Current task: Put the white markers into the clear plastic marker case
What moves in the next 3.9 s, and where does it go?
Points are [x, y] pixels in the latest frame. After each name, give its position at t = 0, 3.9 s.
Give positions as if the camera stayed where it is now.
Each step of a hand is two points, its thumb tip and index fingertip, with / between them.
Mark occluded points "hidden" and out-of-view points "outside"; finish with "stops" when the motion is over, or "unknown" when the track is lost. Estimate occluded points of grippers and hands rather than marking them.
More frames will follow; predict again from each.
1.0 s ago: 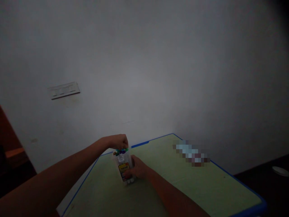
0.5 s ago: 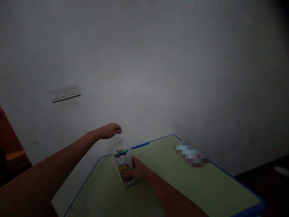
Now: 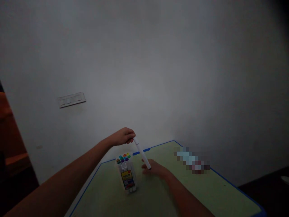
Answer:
white marker with black ends: [142, 153] [166, 177]
left hand: [137, 135]/[133, 141] [158, 176]/[162, 173]
right hand: [142, 175]/[141, 163] [133, 191]/[130, 175]

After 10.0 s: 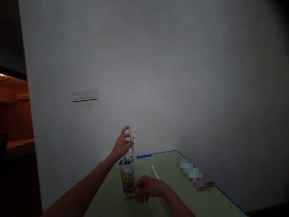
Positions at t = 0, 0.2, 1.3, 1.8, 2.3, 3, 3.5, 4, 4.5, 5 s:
clear plastic marker case: [127, 178] [127, 178] hidden hidden hidden [130, 177] [128, 177] [129, 177] [132, 179] [129, 171]
white marker with black ends: [155, 172] [155, 172] [157, 176] [158, 173] [159, 170] [138, 148] [130, 154] [131, 160] [133, 155] [133, 155]
white marker with yellow ends: [132, 142] [129, 144] [135, 155] stops
left hand: [133, 142]/[130, 129] [131, 144]/[131, 135] unknown
right hand: [132, 198]/[133, 197] [133, 199]/[132, 198] [161, 192]/[160, 192] unknown

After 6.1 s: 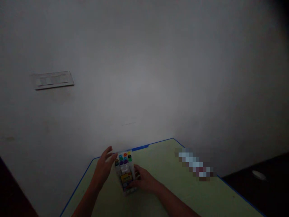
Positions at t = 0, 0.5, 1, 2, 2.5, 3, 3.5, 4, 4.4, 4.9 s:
clear plastic marker case: [126, 174] [129, 170] [137, 170] [163, 176] [179, 183] [191, 183] [141, 158] [112, 179] [102, 197] [112, 175]
white marker with orange ends: [125, 155] hidden hidden [130, 170] [129, 171] stops
bunch of white markers: [125, 168] [129, 171] [133, 174] [135, 178] [138, 181] [141, 185] [138, 187] [133, 200] [133, 200] [144, 184]
left hand: [117, 153]/[114, 148] [120, 163]/[123, 158] [125, 173]/[127, 167] [119, 182]/[120, 172] [121, 189]/[121, 170] [123, 195]/[121, 169] [122, 194]/[121, 170] [98, 170]/[107, 163] [100, 201]/[99, 181] [112, 175]/[109, 163]
right hand: [129, 188]/[128, 169] [137, 173]/[136, 161] [142, 172]/[142, 163] [172, 184]/[164, 166] [193, 191]/[177, 172] [206, 193]/[189, 169] [147, 169]/[143, 155] [114, 195]/[115, 168] outside/[105, 193] [154, 174]/[151, 167]

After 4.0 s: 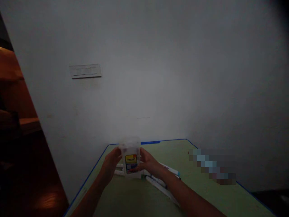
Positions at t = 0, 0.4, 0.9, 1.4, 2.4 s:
clear plastic marker case: [131, 160] [122, 172] [129, 157] [132, 145] [133, 142]
white marker with orange ends: [144, 156] [144, 156] [144, 156] [144, 156] [142, 140]
bunch of white markers: [156, 177] [156, 177] [157, 172] stops
left hand: [119, 150]/[125, 146] [121, 174]/[118, 159] [129, 157]/[126, 147] [134, 142]/[131, 136] [134, 144]/[131, 136]
right hand: [134, 171]/[133, 151] [123, 195]/[123, 170] [167, 166]/[164, 159] [167, 165]/[164, 158] [146, 147]/[146, 144]

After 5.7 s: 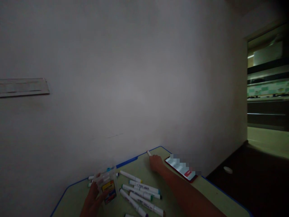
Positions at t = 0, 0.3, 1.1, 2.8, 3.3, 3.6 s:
clear plastic marker case: [107, 187] [108, 188] [108, 189] [114, 190] hidden hidden
white marker with orange ends: [150, 154] [145, 161] [110, 165] [117, 169] hidden hidden
white marker with light blue ends: [108, 170] [108, 170] hidden [118, 173] hidden hidden
left hand: [106, 187]/[101, 175] [106, 188]/[102, 175] [107, 189]/[103, 175] [114, 196]/[110, 184] [105, 189]/[105, 176] [107, 185]/[108, 175]
right hand: [153, 163]/[151, 161] [150, 165]/[148, 162] [109, 168]/[110, 166] [129, 203]/[129, 171] unknown

